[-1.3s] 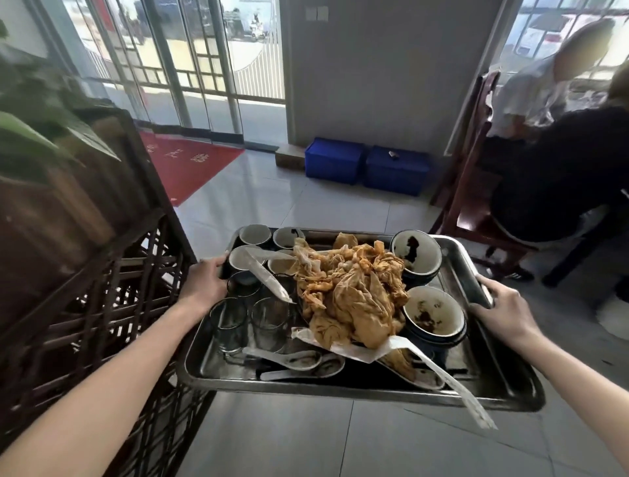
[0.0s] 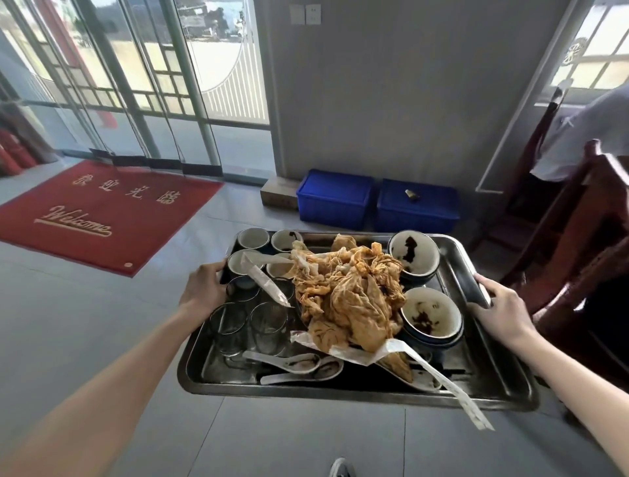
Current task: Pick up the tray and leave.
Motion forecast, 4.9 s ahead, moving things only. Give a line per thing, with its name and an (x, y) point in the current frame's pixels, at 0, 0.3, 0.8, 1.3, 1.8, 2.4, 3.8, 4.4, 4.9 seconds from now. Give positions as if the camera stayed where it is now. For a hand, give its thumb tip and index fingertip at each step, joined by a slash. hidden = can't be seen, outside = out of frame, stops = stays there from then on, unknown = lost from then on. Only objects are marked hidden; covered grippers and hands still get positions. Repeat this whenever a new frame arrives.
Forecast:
metal tray of dirty dishes: (354, 318) (341, 254) (317, 186) (316, 153) (323, 124) (323, 120) (331, 192) (333, 191) (335, 188)
left hand: (232, 286)/(234, 270) (239, 234)/(240, 223) (245, 165)/(246, 159) (260, 135)/(261, 130) (274, 110)/(272, 101) (287, 106)/(286, 101) (302, 181)/(304, 173) (305, 181)/(307, 173) (309, 178)/(310, 170)
right hand: (468, 308)/(473, 279) (438, 242)/(441, 218) (388, 180)/(394, 163) (375, 151)/(379, 138) (372, 120)/(374, 109) (363, 117)/(368, 109) (360, 191)/(365, 185) (361, 191)/(365, 184) (363, 188)/(364, 178)

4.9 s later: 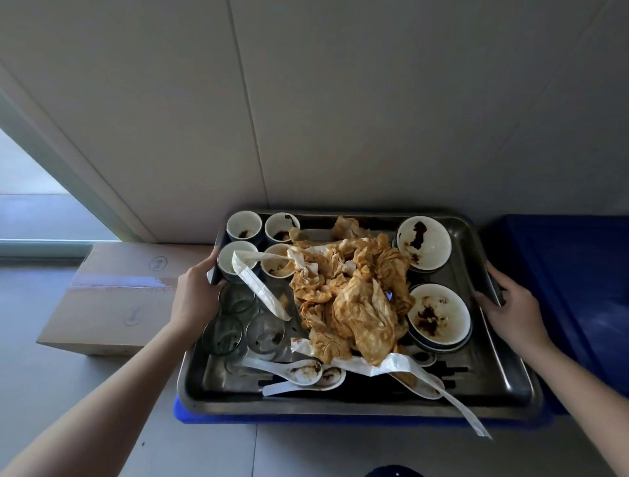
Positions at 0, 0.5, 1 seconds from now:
left hand: (228, 278)/(225, 241) (218, 285)/(221, 245) (198, 280)/(187, 243)
right hand: (472, 294)/(481, 257) (476, 291)/(484, 260) (490, 288)/(498, 246)

